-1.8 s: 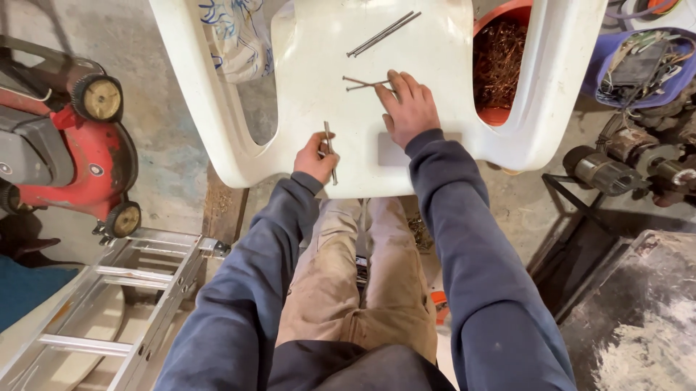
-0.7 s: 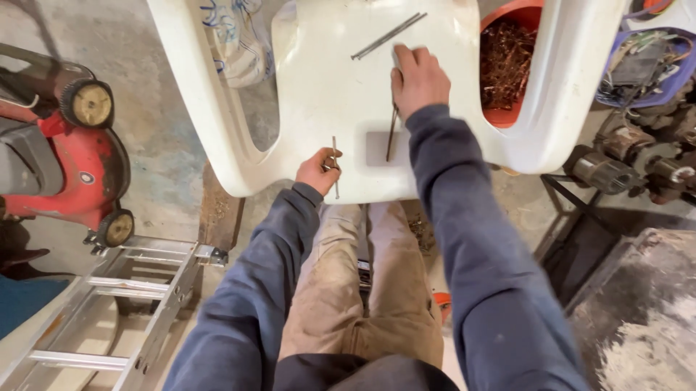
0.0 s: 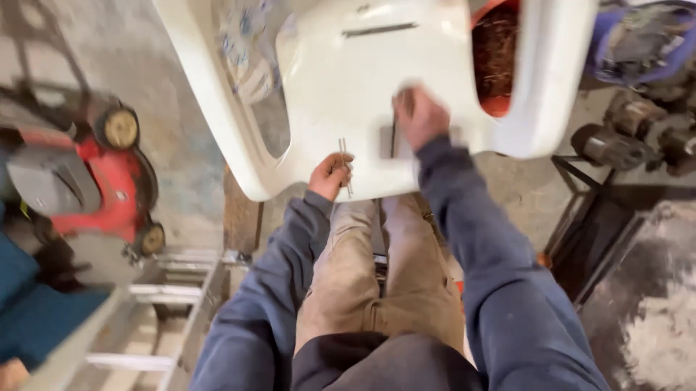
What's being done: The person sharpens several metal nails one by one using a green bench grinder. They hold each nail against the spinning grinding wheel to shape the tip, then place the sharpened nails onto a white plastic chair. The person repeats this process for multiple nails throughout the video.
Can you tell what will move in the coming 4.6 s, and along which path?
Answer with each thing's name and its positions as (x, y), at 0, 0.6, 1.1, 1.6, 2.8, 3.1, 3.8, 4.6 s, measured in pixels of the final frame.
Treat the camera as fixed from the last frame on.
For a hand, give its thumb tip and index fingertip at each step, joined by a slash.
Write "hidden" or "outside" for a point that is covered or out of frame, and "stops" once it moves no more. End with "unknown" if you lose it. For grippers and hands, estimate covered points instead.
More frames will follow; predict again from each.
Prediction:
long metal nail: (346, 167) (530, 390) outside outside outside outside outside outside
left hand: (343, 176)/(350, 164) outside outside outside outside outside outside outside
right hand: (394, 100)/(403, 98) outside outside outside outside outside outside outside

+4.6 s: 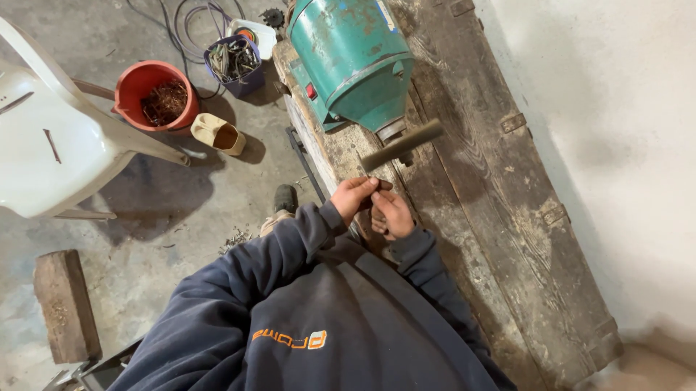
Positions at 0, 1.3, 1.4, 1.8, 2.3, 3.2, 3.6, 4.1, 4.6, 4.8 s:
long metal nail: (372, 184) (365, 147) (358, 144) (361, 146) (374, 145) (370, 146) (357, 147) (361, 148) (362, 147) (349, 146)
left hand: (374, 181)/(387, 187) (332, 142)/(334, 147) (324, 142)/(326, 148) (327, 138)/(326, 146) (339, 136)/(339, 156) (340, 133)/(342, 154) (325, 131)/(327, 152) (331, 135)/(332, 152) (331, 132)/(333, 155) (318, 129)/(320, 150)
right hand: (378, 195)/(380, 206) (393, 149)/(395, 150) (384, 150)/(387, 150) (387, 151)/(390, 148) (402, 148)/(405, 147) (409, 147)/(398, 158) (393, 147)/(384, 160) (397, 148)/(385, 161) (394, 152)/(393, 151) (382, 152)/(378, 151)

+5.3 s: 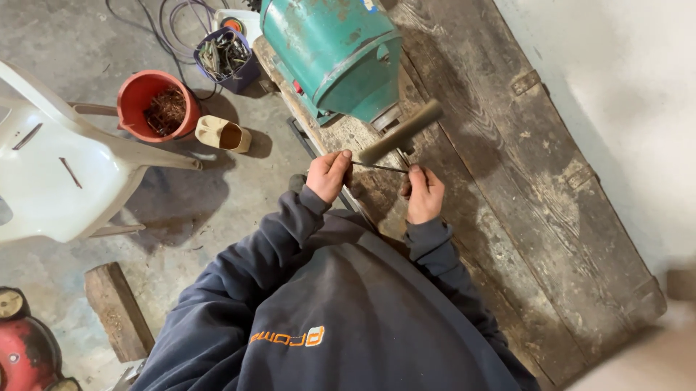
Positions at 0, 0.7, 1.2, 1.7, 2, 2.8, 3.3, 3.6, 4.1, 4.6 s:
long metal nail: (380, 166) (368, 165) (385, 170) (364, 206) (364, 179) (368, 169) stops
left hand: (348, 153)/(349, 173) (335, 146)/(336, 169) (352, 153)/(351, 177) (333, 201)/(342, 220) (344, 199)/(348, 187) (353, 195)/(353, 147) (341, 189)/(350, 144) (346, 190)/(351, 145) (353, 193)/(354, 149) (348, 188)/(350, 149)
right hand: (417, 169)/(408, 170) (408, 168)/(397, 173) (424, 170)/(412, 184) (365, 205)/(359, 198) (372, 192)/(371, 191) (382, 180)/(384, 178) (380, 177)/(380, 180) (377, 185)/(376, 186) stops

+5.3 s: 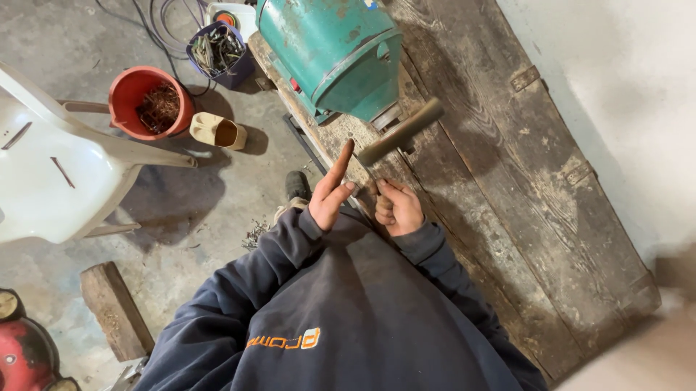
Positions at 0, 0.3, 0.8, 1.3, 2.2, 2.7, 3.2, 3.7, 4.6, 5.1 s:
long metal nail: (365, 169) (364, 165) (372, 180) (375, 185) (376, 184) (381, 195) (367, 221) (314, 227) (149, 153) outside
long metal nail: (62, 173) (62, 173) (62, 173) (62, 173) (62, 173) (62, 173) hidden hidden hidden (92, 137)
left hand: (350, 188)/(349, 147) (349, 186)/(347, 142) (374, 186)/(392, 182) (380, 189)/(390, 188) (381, 190)/(389, 188) (387, 200)/(392, 201) (374, 230)/(374, 223) (304, 246)/(297, 242) (147, 148)/(151, 149) (158, 160)/(154, 158)
right hand: (384, 182)/(378, 193) (381, 179)/(372, 189) (388, 193)/(384, 206) (386, 202)/(384, 217) (387, 206)/(381, 220) (387, 212)/(378, 225) (370, 228)/(363, 221) (327, 240)/(327, 234) unknown

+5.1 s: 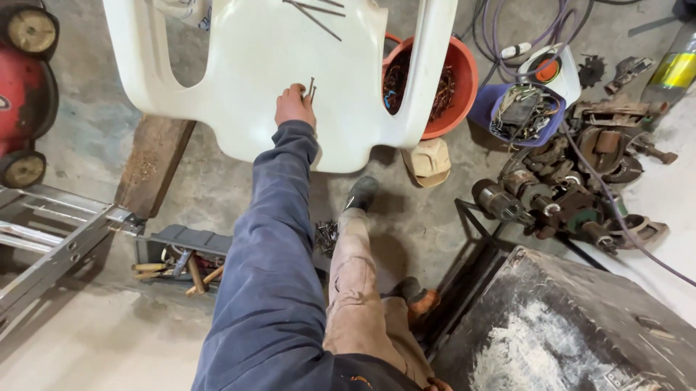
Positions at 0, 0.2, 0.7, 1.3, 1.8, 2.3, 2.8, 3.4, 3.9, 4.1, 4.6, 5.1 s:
long metal nail: (310, 96) (304, 98) (330, 193) outside outside outside outside outside outside outside outside outside
left hand: (310, 99)/(304, 89) (302, 101)/(296, 86) (323, 187)/(327, 173) outside outside outside outside outside outside outside outside outside

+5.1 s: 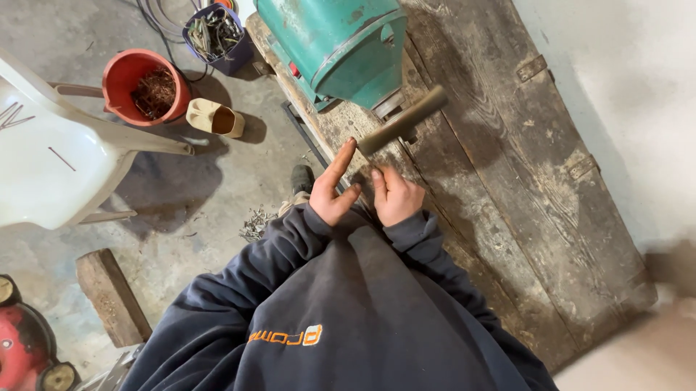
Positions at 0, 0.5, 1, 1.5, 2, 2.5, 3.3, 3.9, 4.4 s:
left hand: (355, 189)/(350, 143) (368, 170)/(383, 160) (372, 167)/(386, 163) (376, 171)/(385, 168) (379, 172)/(383, 177) (379, 169)/(378, 178) (368, 168)/(381, 167) (367, 170)/(378, 167) (366, 172)/(377, 172)
right hand: (374, 170)/(377, 167) (376, 169)/(375, 167) (378, 180)/(373, 174) (381, 184)/(373, 180) (381, 188)/(372, 189) (382, 193)/(381, 194) (370, 178)/(370, 172) (379, 177)/(373, 181) (378, 176)/(376, 191)

